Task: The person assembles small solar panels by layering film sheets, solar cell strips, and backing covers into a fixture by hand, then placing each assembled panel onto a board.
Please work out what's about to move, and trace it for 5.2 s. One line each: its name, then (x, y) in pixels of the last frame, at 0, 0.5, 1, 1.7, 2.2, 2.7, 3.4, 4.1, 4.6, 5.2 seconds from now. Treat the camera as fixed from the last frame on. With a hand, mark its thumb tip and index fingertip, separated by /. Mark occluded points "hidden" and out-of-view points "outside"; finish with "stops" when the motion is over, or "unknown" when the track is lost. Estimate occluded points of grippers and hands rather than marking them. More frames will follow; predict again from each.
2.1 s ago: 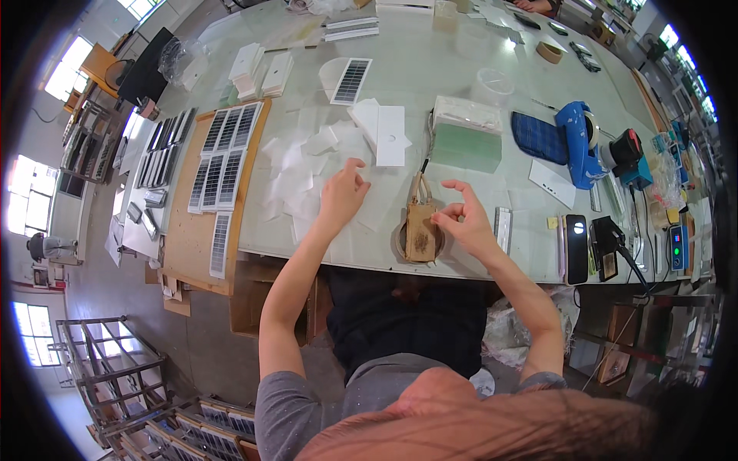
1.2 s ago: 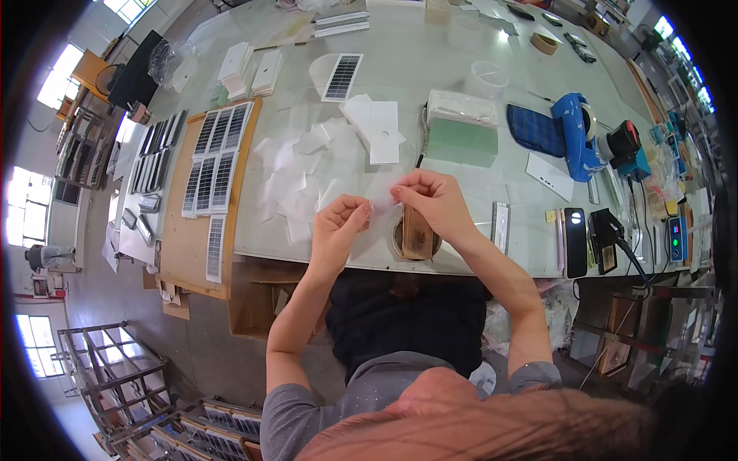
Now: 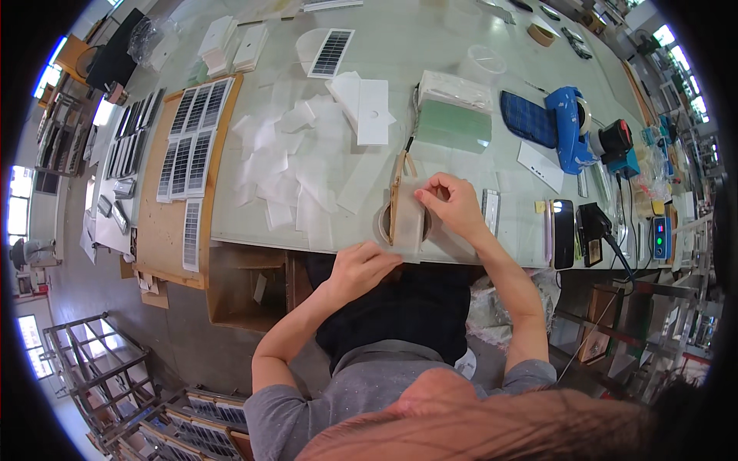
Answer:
solar cell strip: (490, 213) (490, 213) (490, 213) (491, 223) (410, 209) stops
left hand: (394, 262)/(397, 257) (397, 257)/(398, 252) (397, 261)/(397, 252) (397, 270)/(407, 253) (398, 270)/(407, 253) (395, 270)/(406, 254) (394, 269)/(407, 254) (394, 270)/(408, 253) (380, 214)/(384, 199) (366, 144)/(365, 130)
right hand: (419, 195)/(425, 194) (418, 188)/(428, 186) (481, 210)/(490, 188) (495, 212)/(499, 192) (417, 190)/(422, 172) (416, 193)/(424, 177) (414, 195)/(423, 177) (415, 191)/(423, 177) (414, 193)/(423, 182) (413, 193)/(419, 188)

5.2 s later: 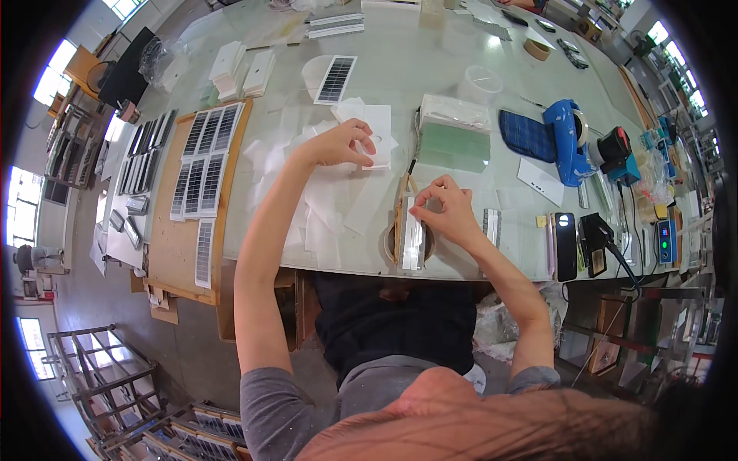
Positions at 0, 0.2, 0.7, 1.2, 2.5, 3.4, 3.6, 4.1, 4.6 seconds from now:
solar cell strip: (413, 234) (413, 233) (411, 232) hidden (426, 228) (418, 244) (419, 246) (421, 244) (372, 237)
white backing sheet with hole: (377, 136) (377, 136) (371, 134) (415, 231) hidden hidden hidden hidden hidden
left hand: (369, 168)/(368, 154) (369, 166)/(369, 155) (358, 134)/(360, 130) (395, 278)/(396, 273) (407, 237)/(414, 221) (399, 244)/(410, 244) (401, 248)/(411, 247) (405, 250)/(409, 251) (344, 240)/(349, 237)
right hand: (415, 213)/(421, 209) (415, 213)/(421, 208) (383, 160)/(382, 154) (419, 212)/(437, 215) (433, 229)/(440, 225) (441, 215)/(431, 221) (441, 215)/(432, 225) (440, 214)/(432, 223) (434, 218)/(421, 216)

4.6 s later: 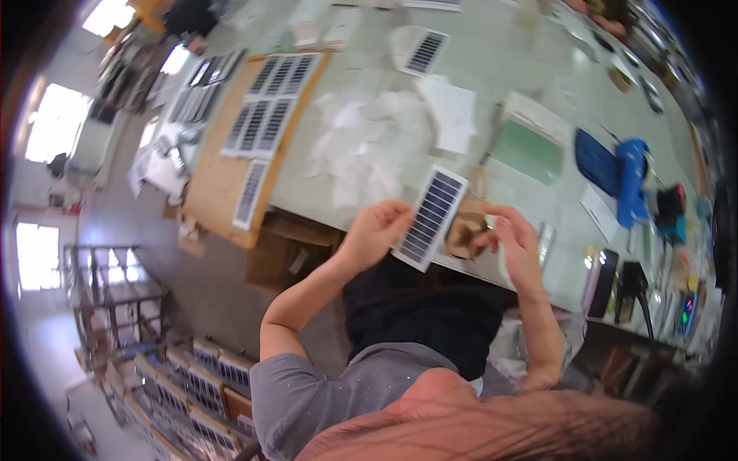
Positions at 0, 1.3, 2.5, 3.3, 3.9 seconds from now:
solar cell strip: (430, 218) (249, 194) stops
left hand: (400, 214)/(406, 213) (429, 186)/(422, 171) (447, 266)/(447, 236) (447, 267)/(451, 260) (444, 275)/(455, 262)
right hand: (496, 217)/(483, 211) (534, 148)/(537, 141) (476, 213)/(483, 211) (478, 200)/(488, 192) (536, 261)/(552, 230)

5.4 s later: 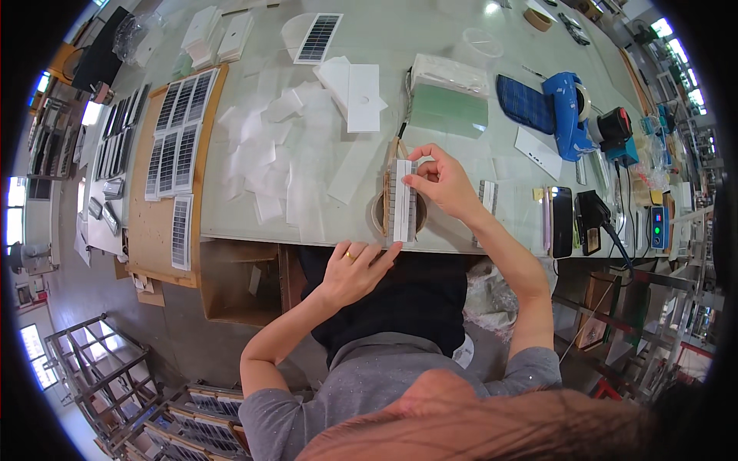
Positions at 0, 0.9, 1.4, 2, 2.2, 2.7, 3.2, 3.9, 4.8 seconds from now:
solar cell strip: (400, 201) (404, 203) (405, 203) (405, 204) (407, 203) (404, 209) (409, 212) (406, 215) (395, 225)
left hand: (387, 262)/(400, 244) (386, 260)/(399, 243) (384, 260)/(400, 243) (380, 260)/(398, 243) (378, 256)/(396, 241) (357, 134)/(356, 114) (354, 134)/(356, 115) (354, 133)/(356, 116) (354, 115)/(354, 110)
right hand: (407, 180)/(412, 163) (405, 181)/(414, 161) (402, 181)/(412, 163) (402, 183)/(412, 166) (402, 181)/(413, 166) (402, 184)/(412, 172) (402, 183)/(413, 172) (403, 183)/(412, 173) (380, 122)/(382, 120)

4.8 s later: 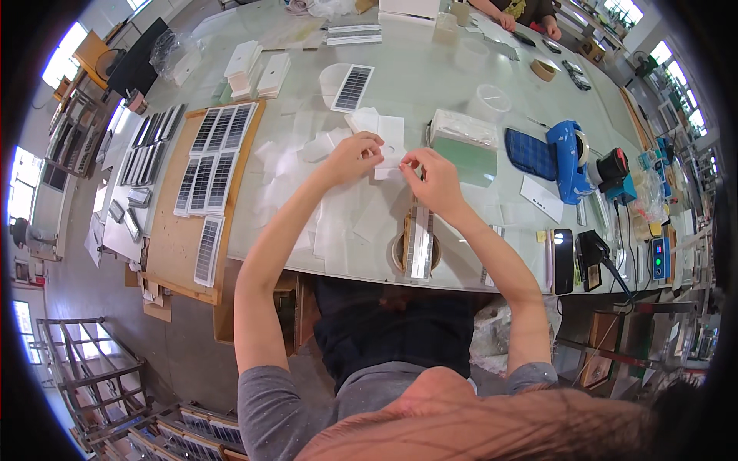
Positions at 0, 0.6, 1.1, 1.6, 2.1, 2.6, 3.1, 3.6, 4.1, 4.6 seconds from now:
solar cell strip: (420, 242) (420, 242) hidden hidden hidden (439, 200) (422, 221) (417, 227) (427, 238) (421, 278)
white backing sheet with hole: (390, 149) (423, 211) (421, 243) (419, 243) (425, 228) hidden hidden hidden hidden hidden
left hand: (380, 161)/(379, 157) (400, 259)/(406, 249) (396, 286)/(403, 283) (395, 286)/(401, 282) (400, 257)/(410, 247) (413, 179)/(416, 171) (395, 218)/(411, 207) (393, 228)/(408, 216) (404, 246)/(419, 236) (406, 283)/(411, 273)
right hand: (403, 170)/(405, 168) (429, 194)/(432, 202) (425, 235)/(439, 235) (423, 235)/(438, 234) (427, 267)/(432, 236) (429, 208)/(433, 199) (435, 261)/(443, 256) (435, 266)/(435, 266) (440, 266)/(437, 251) (430, 285)/(430, 274)

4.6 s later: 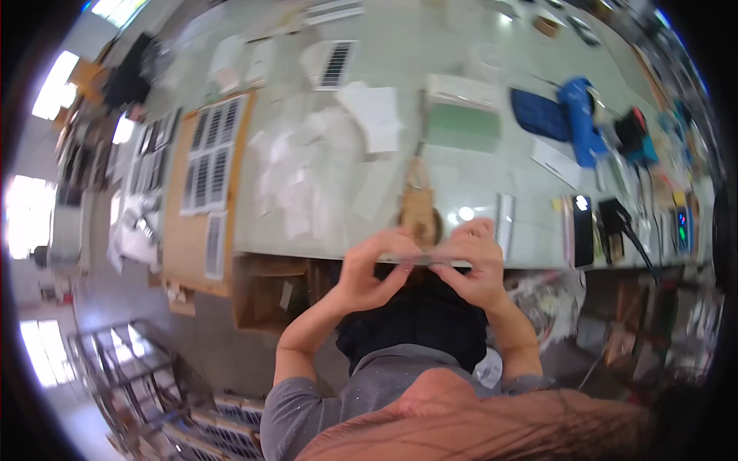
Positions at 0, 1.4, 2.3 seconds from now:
solar cell strip: (421, 260) (223, 227) outside
left hand: (410, 264)/(413, 254) (234, 221)/(203, 201) outside
right hand: (437, 266)/(435, 254) (439, 256)/(437, 235) (483, 270)/(481, 251)

